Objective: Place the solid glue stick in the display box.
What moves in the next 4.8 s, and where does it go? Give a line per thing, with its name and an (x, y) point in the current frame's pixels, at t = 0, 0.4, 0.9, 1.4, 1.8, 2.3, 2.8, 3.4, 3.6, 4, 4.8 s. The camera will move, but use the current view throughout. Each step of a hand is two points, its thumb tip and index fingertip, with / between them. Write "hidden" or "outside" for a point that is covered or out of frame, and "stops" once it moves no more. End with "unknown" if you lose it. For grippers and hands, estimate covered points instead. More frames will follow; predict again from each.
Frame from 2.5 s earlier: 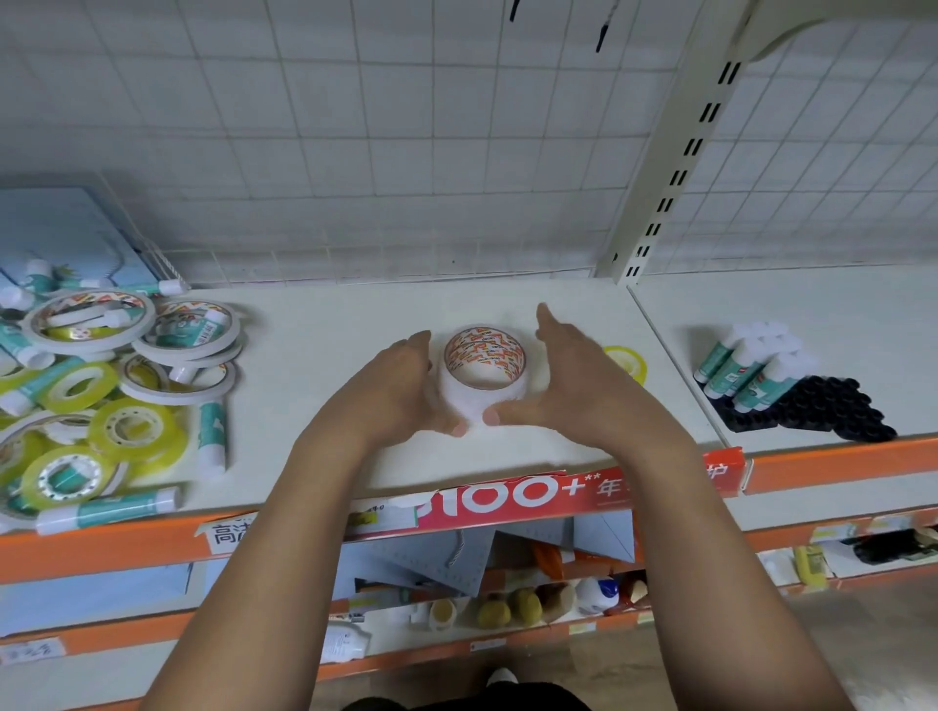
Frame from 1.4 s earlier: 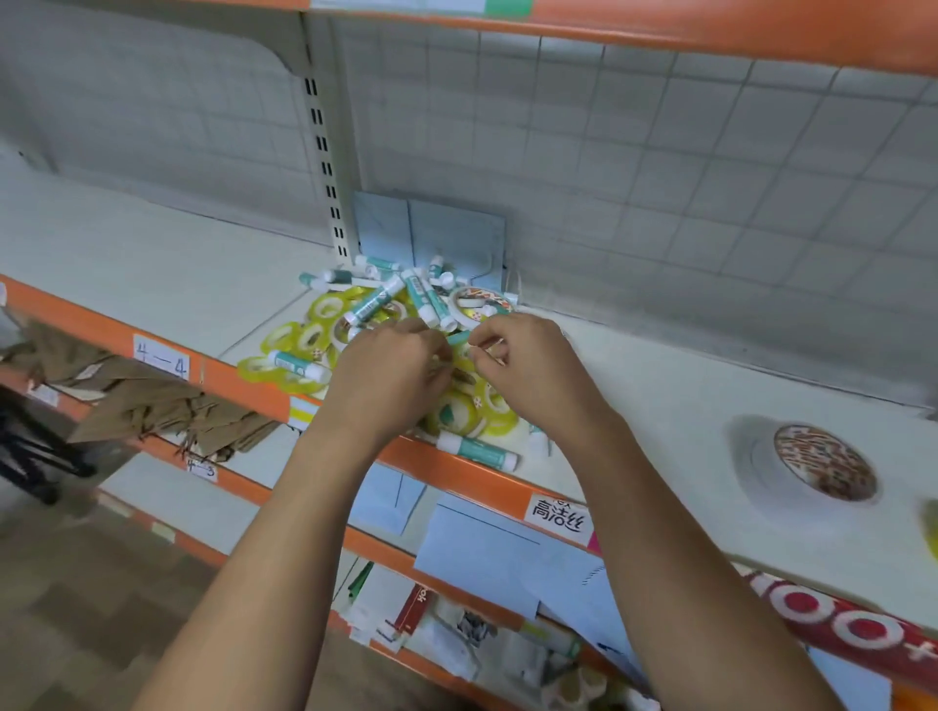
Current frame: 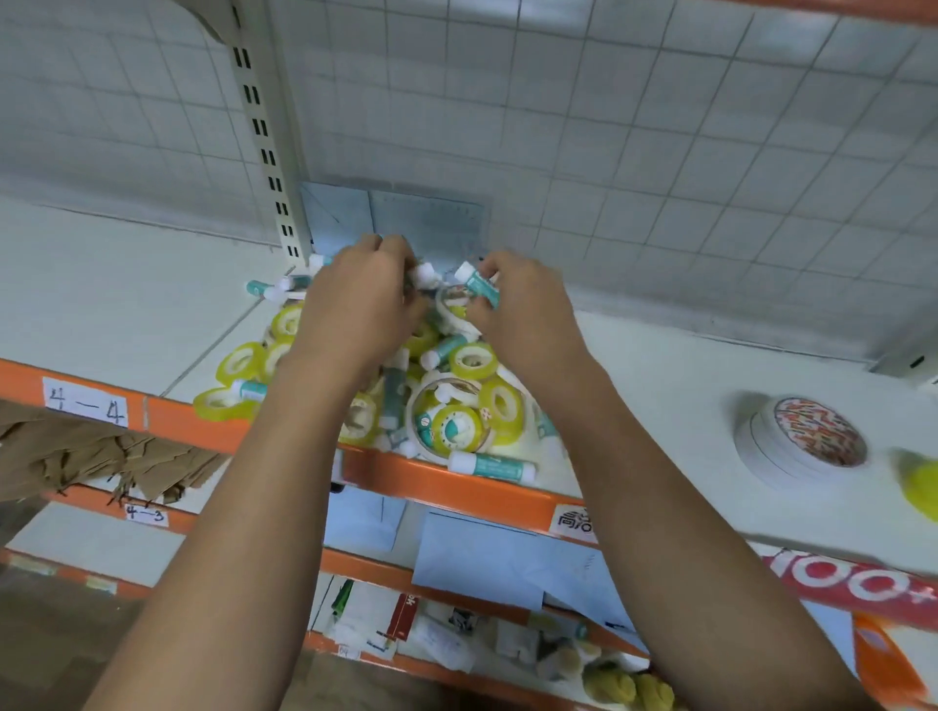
teal and white glue stick: (422, 276) (711, 351) outside outside outside hidden hidden outside outside outside outside
teal and white glue stick: (478, 284) (759, 363) outside outside outside outside outside outside outside stops
left hand: (412, 285)/(405, 264) (700, 356)/(702, 336) outside outside outside outside outside outside outside outside outside
right hand: (476, 296)/(481, 276) (756, 383)/(752, 353) outside outside outside outside outside outside outside outside outside

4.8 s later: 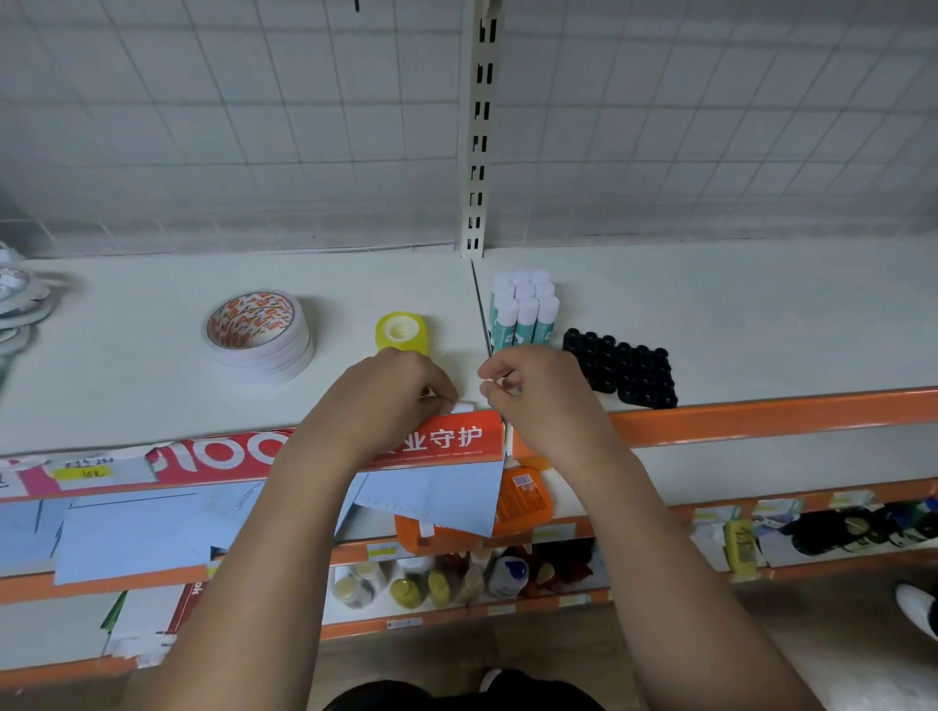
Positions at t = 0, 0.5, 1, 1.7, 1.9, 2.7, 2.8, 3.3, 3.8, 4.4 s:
teal and white glue stick: (460, 408) (473, 374) (547, 349) (548, 337) (549, 329) hidden hidden hidden hidden hidden
teal and white glue stick: outside outside outside outside outside outside outside outside outside (24, 378)
left hand: (440, 398)/(455, 402) (468, 377)/(474, 365) (518, 359)/(528, 352) (516, 365)/(528, 361) (515, 363)/(528, 359) (69, 416)/(62, 403) outside outside outside outside
right hand: (487, 378)/(480, 368) (484, 373)/(488, 366) (556, 333)/(563, 319) (555, 331)/(564, 327) (552, 330)/(560, 321) (93, 388)/(96, 374) outside/(4, 399) outside outside outside/(18, 376)

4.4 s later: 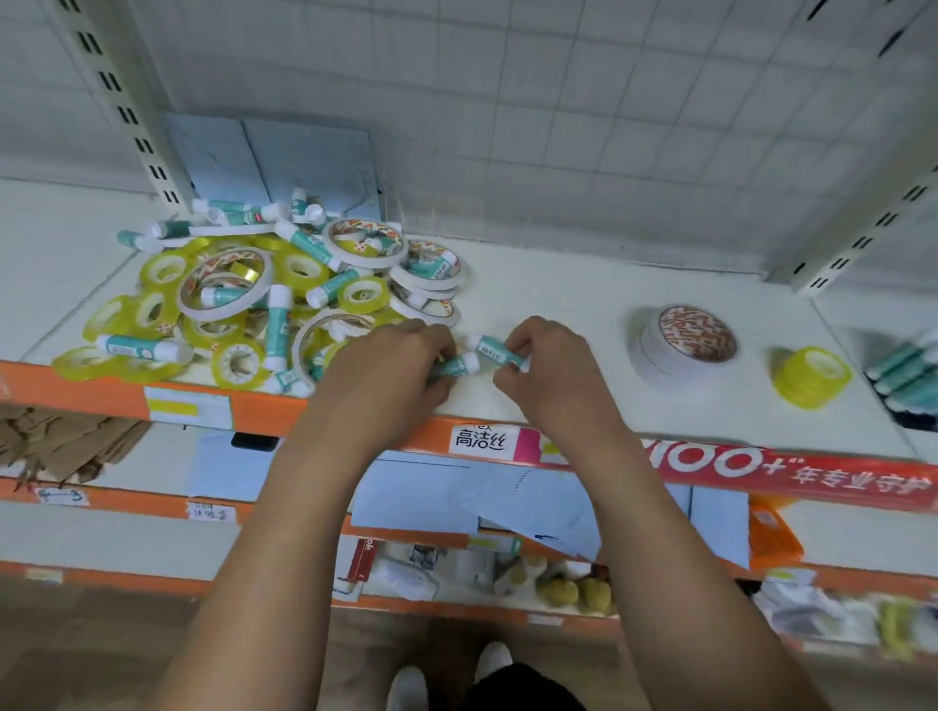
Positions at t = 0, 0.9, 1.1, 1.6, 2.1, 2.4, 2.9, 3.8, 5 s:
teal and white glue stick: (454, 365) outside outside outside outside outside outside outside outside
teal and white glue stick: (501, 353) outside outside outside outside outside outside outside outside
left hand: (454, 368)/(454, 350) outside/(936, 410) outside/(937, 433) outside outside outside outside outside outside
right hand: (507, 367)/(511, 352) outside outside outside outside outside outside outside outside

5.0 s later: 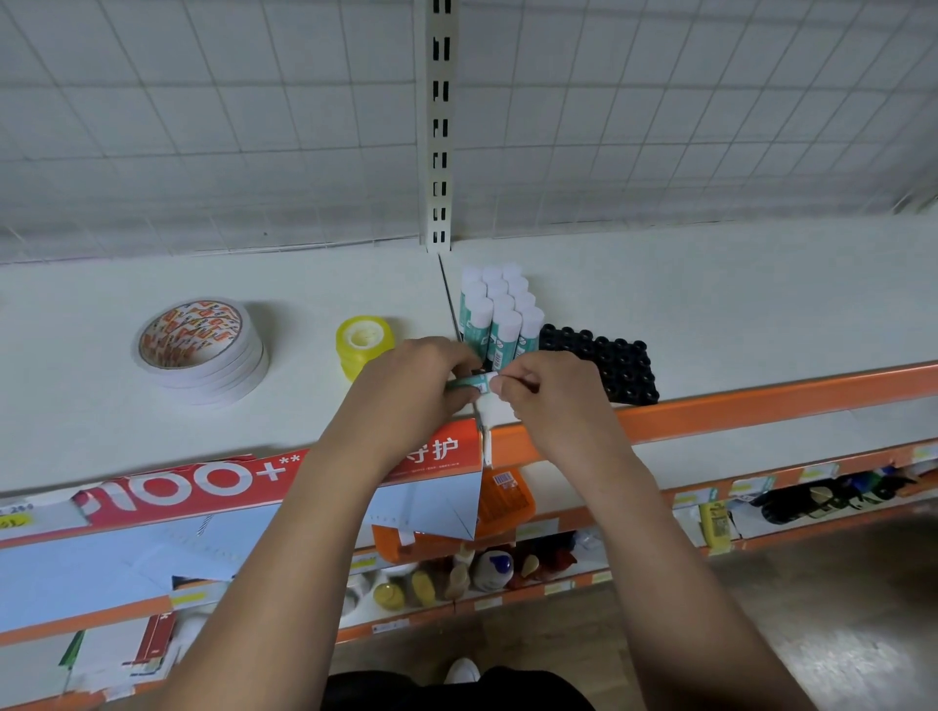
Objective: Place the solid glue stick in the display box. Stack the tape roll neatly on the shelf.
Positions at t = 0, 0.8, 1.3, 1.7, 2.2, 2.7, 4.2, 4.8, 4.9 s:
teal and white glue stick: (476, 383) (479, 341) (485, 342) (487, 337) (481, 330) (481, 330) hidden hidden hidden
left hand: (475, 386)/(477, 368) (473, 345)/(476, 315) (482, 350)/(478, 325) (485, 349)/(475, 323) (481, 358)/(465, 344) (475, 335)/(464, 330) outside outside outside
right hand: (498, 375)/(501, 389) (519, 354)/(531, 349) (520, 348)/(528, 352) (516, 350)/(531, 363) (520, 354)/(536, 348) (520, 335)/(527, 338) outside outside outside

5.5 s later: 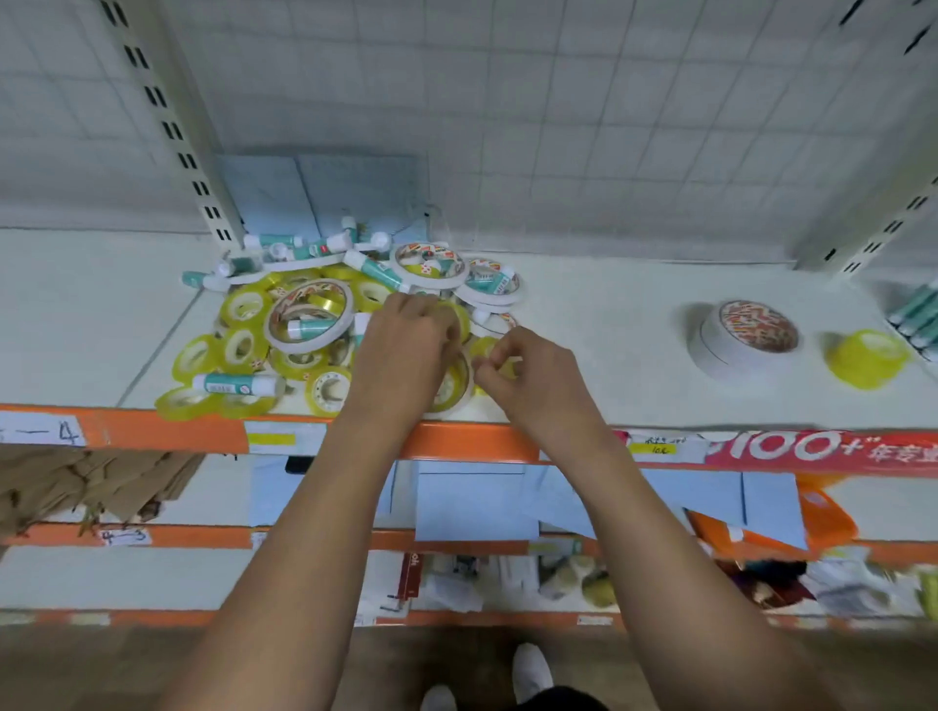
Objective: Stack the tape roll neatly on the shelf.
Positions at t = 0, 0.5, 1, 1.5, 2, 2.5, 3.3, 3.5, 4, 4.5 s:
small yellow tape roll: (457, 320) (537, 332) (799, 341) (857, 322) (893, 331) (878, 334) stops
small yellow tape roll: (490, 359) (588, 361) (866, 370) (904, 335) (892, 354) (891, 351) (885, 348) stops
left hand: (451, 342)/(449, 335) (550, 352)/(537, 305) (834, 366)/(819, 327) (889, 335)/(864, 296) (924, 345)/(898, 302) (896, 352)/(871, 322) (840, 317)/(815, 312) (718, 325)/(699, 310) (484, 350)/(472, 340) (392, 345)/(384, 340)
right hand: (475, 362)/(493, 370) (568, 375)/(578, 335) (836, 387)/(837, 344) (884, 353)/(879, 304) (889, 369)/(880, 325) (890, 365)/(880, 342) (856, 330)/(837, 305) (742, 336)/(719, 310) (516, 358)/(497, 335) (425, 353)/(411, 337)

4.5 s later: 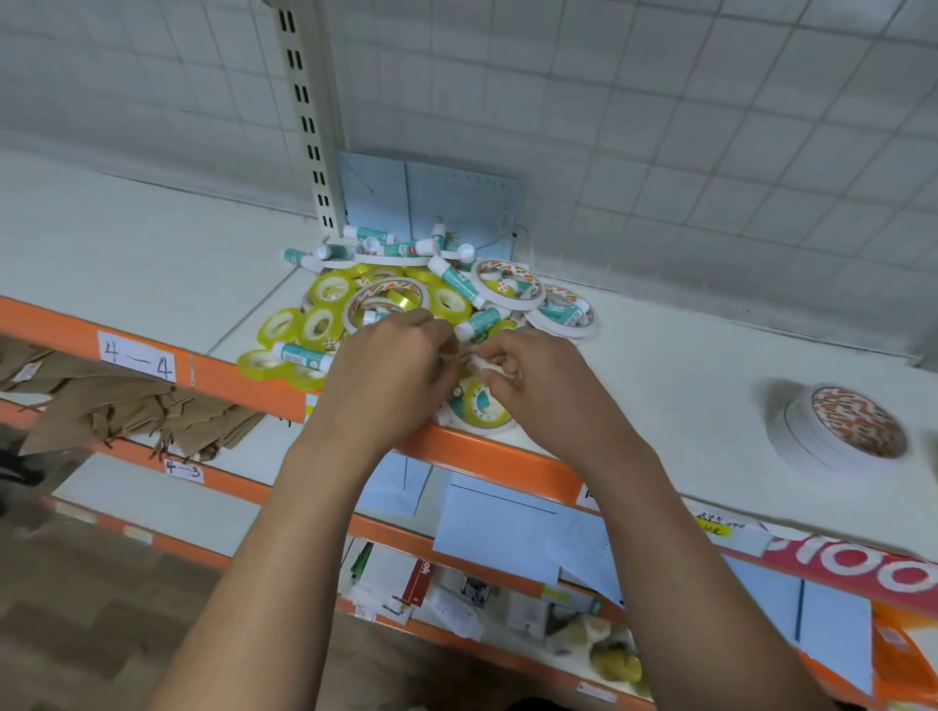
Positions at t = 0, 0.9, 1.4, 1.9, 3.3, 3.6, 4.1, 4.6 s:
white double-sided tape roll: (387, 303) (400, 290) (435, 283) (539, 298) (932, 420) (914, 418) stops
white double-sided tape roll: (507, 283) (507, 283) (503, 282) (606, 303) (911, 439) (882, 437) stops
left hand: (456, 354)/(449, 347) (438, 314)/(406, 271) (470, 311)/(439, 255) (569, 329)/(537, 276) outside/(905, 392) (925, 475)/(856, 363) (894, 478)/(824, 367) (875, 468)/(822, 398)
right hand: (484, 368)/(475, 349) (459, 301)/(456, 298) (473, 287)/(491, 264) (574, 327)/(593, 285) (885, 472)/(893, 409) (881, 475)/(885, 423) (890, 473)/(891, 420) (875, 474)/(878, 423)

